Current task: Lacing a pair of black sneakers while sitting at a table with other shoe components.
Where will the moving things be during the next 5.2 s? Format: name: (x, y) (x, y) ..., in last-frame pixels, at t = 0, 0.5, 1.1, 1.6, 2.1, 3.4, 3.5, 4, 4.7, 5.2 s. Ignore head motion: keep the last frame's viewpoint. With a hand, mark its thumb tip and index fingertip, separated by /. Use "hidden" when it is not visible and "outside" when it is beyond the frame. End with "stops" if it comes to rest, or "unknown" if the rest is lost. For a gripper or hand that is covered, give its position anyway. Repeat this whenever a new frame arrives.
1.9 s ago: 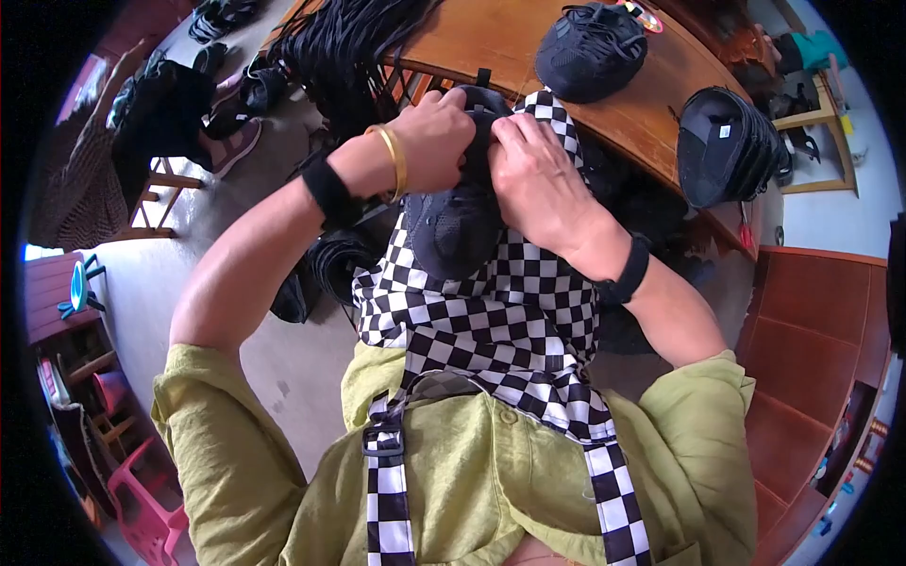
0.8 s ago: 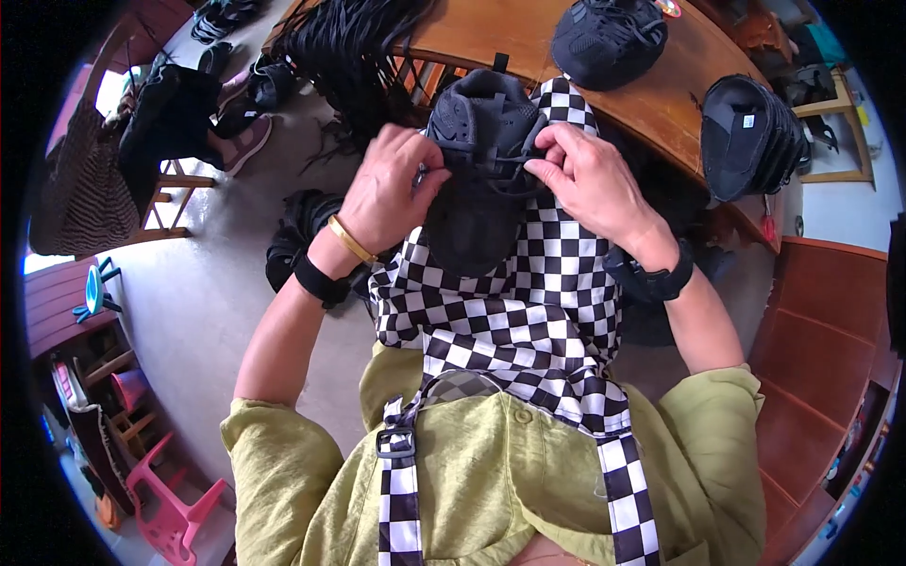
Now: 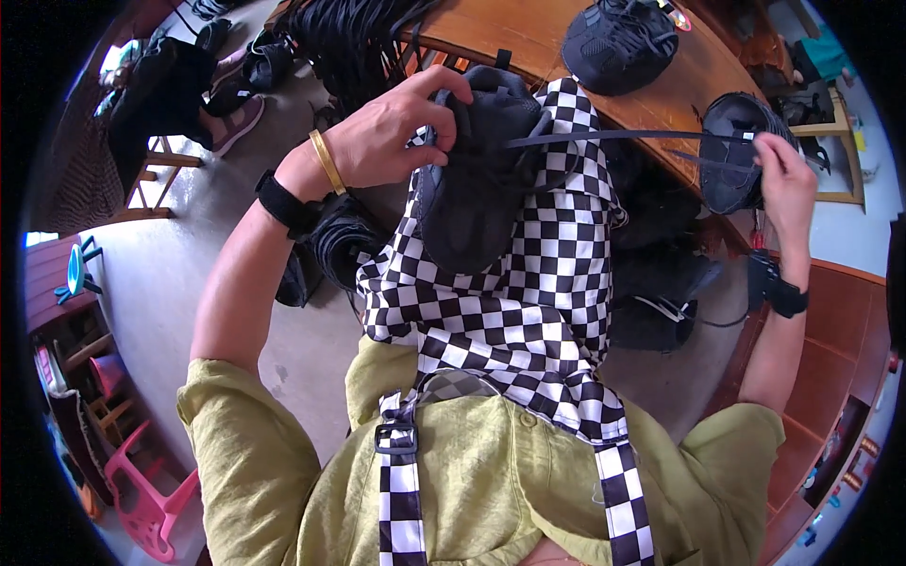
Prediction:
black shoelace: (521, 143) (499, 164) (489, 151) (497, 154) (501, 152) (473, 146) (477, 146) (483, 159) (489, 170) (485, 160)
left hand: (434, 156)/(435, 147) (458, 138)/(459, 123) (453, 145)/(463, 143) (467, 145)/(457, 142) (476, 146)/(468, 131) (172, 121)/(182, 115) (161, 123)/(172, 116) (441, 129)/(456, 101) (467, 141)/(460, 130) (462, 139)/(462, 124)
right hand: (762, 140)/(759, 135) (618, 156)/(613, 135) (524, 151)/(517, 138) (518, 152)/(527, 156) (539, 140)/(551, 143) (530, 179)/(538, 168) (528, 177)/(536, 165) (513, 168)/(523, 166) (511, 183)/(523, 181) (509, 169)/(515, 169)

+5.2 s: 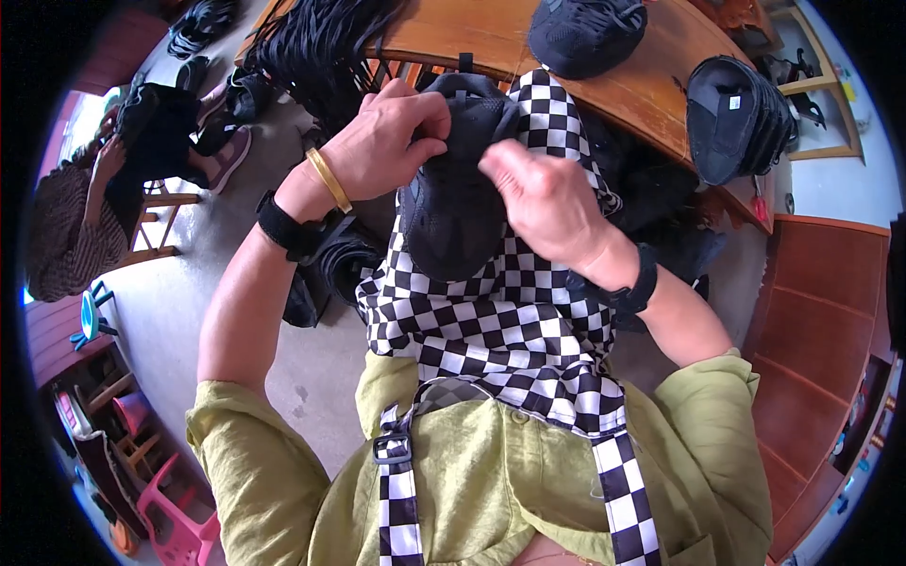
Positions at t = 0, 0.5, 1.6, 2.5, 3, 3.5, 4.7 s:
black shoelace: (463, 164) (461, 156) (470, 155) (485, 157) (478, 157) (467, 161) (474, 153)
left hand: (438, 147)/(435, 132) (434, 148)/(440, 138) (413, 145)/(406, 154) (452, 150)/(436, 89) (414, 159)/(421, 105) (435, 158)/(445, 149) (439, 161)/(435, 149)
right hand: (486, 171)/(494, 169) (486, 159)/(481, 156) (549, 157)/(550, 161) (523, 173)/(529, 154) (549, 166)/(546, 148) (501, 165)/(497, 156) (509, 171)/(505, 152)

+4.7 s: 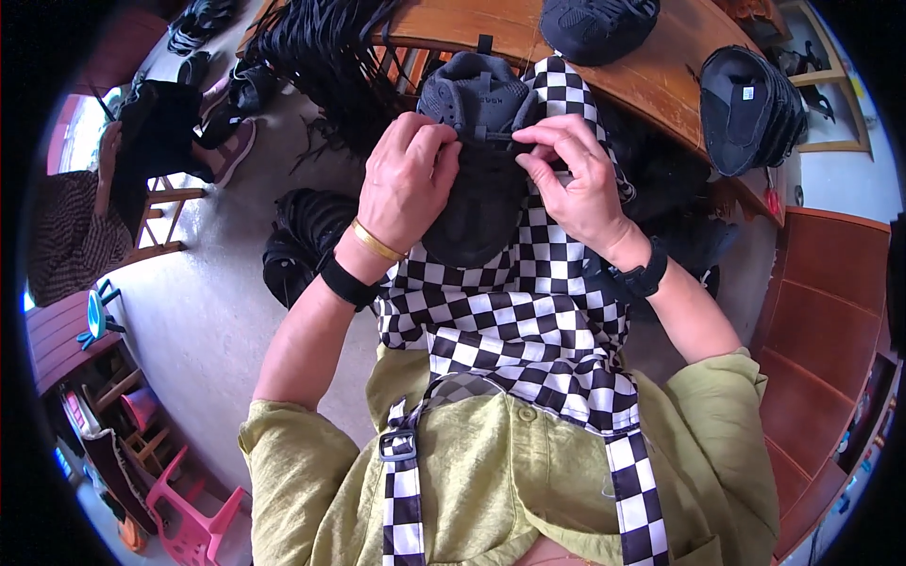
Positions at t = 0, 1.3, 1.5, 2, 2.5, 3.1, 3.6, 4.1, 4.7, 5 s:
black shoelace: (487, 140) (507, 144) (504, 146) (486, 148) (489, 142) (499, 138) (493, 137) stops
left hand: (451, 149)/(447, 136) (488, 150)/(484, 137) (472, 148)/(471, 137) (460, 144)/(440, 138) (458, 165)/(448, 114) (459, 163)/(453, 111) (429, 130)/(431, 115) (339, 144)/(347, 124) (288, 194)/(289, 191) (263, 223)/(265, 220)
right hand: (524, 159)/(520, 139) (521, 152)/(522, 131) (524, 154)/(524, 136) (519, 144)/(526, 130) (535, 130)/(545, 127) (568, 134)/(580, 135) (595, 150)/(603, 150) (643, 170)/(645, 162) (710, 232)/(710, 221) (713, 251)/(713, 244)

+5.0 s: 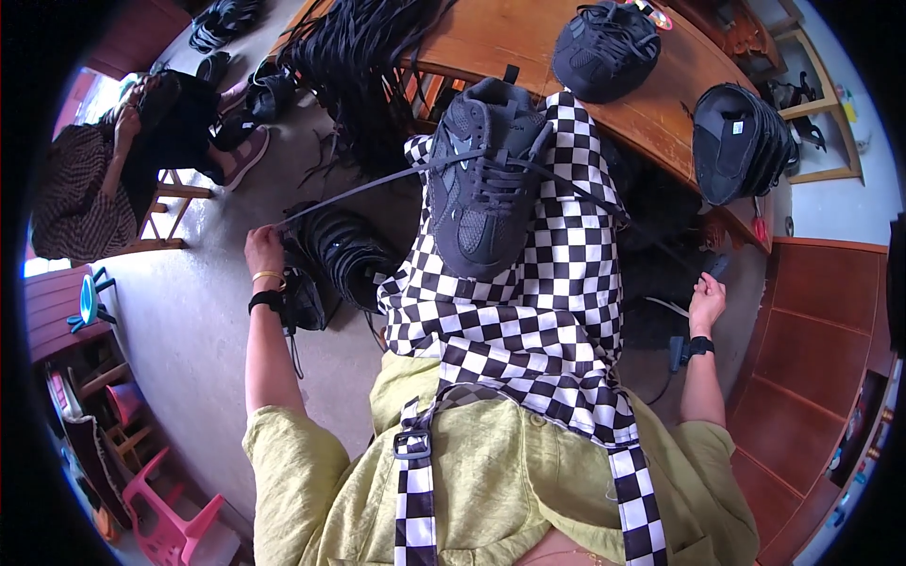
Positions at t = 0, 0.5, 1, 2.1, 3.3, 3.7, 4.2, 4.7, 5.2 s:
black shoelace: (497, 166) (498, 161) (492, 163) (499, 168) (491, 152) (493, 151) (502, 130) (490, 139) (510, 154)
left hand: (271, 229)/(272, 227) (221, 261)/(222, 259) (223, 231)/(220, 222) (457, 148)/(457, 136) (484, 108)/(480, 111) (492, 112)/(484, 107) (461, 177)/(460, 164) (472, 140)/(475, 130) (524, 110)/(509, 103)
right hand: (702, 279)/(702, 273) (714, 285)/(716, 279) (704, 229)/(704, 223) (550, 174)/(541, 169) (520, 157)/(517, 158) (487, 132)/(489, 128) (631, 15)/(629, 27) (814, 107)/(811, 109) (620, 175)/(625, 173)

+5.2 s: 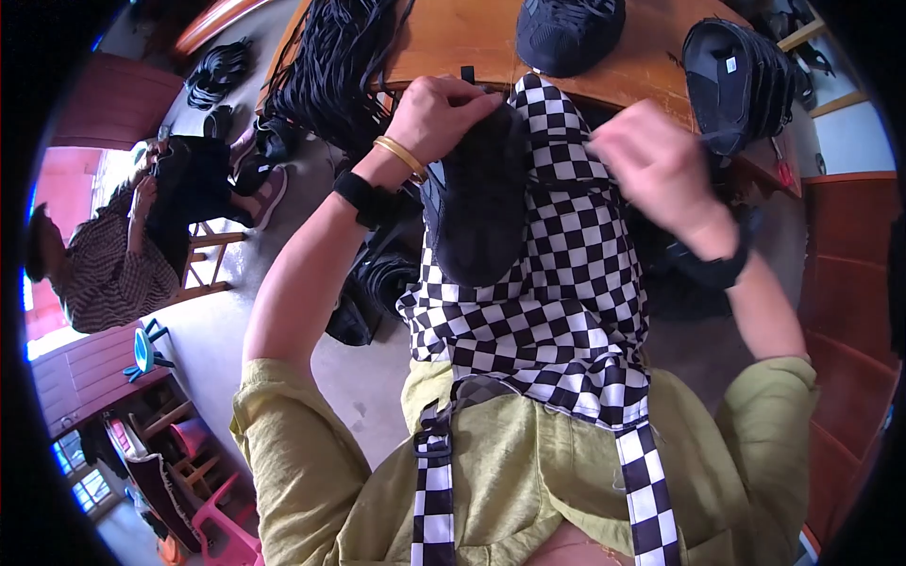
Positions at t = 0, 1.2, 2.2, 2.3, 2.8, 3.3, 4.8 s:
left hand: (493, 105)/(480, 102) (137, 166)/(134, 184) (452, 151)/(446, 138) (448, 156)/(443, 144) (438, 163)/(424, 157) (442, 158)/(431, 151) (317, 195)/(317, 190)
right hand: (603, 148)/(607, 145) (519, 168)/(526, 165) (530, 134)/(537, 155) (535, 146)/(542, 167) (530, 161)/(542, 168) (553, 154)/(561, 159) (775, 187)/(773, 175)

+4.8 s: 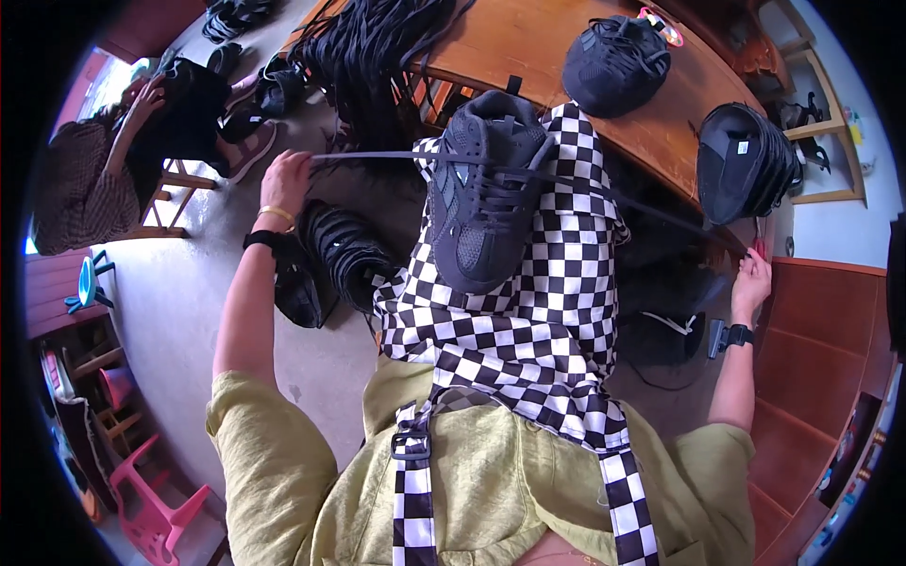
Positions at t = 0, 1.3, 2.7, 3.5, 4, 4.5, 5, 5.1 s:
black shoelace: (495, 173) (497, 175) (514, 149) (499, 146) (506, 135) (514, 123) (498, 151) (495, 158)
left hand: (312, 157)/(313, 152) (430, 144)/(438, 130) (491, 119)/(490, 115) (476, 112)/(477, 100) (488, 91)/(491, 84) (491, 89)/(498, 101) (289, 70)/(328, 59) (244, 72)/(280, 55)
right hand: (750, 259)/(751, 248) (554, 180)/(546, 169) (532, 106)/(525, 118) (514, 85)/(512, 87) unknown

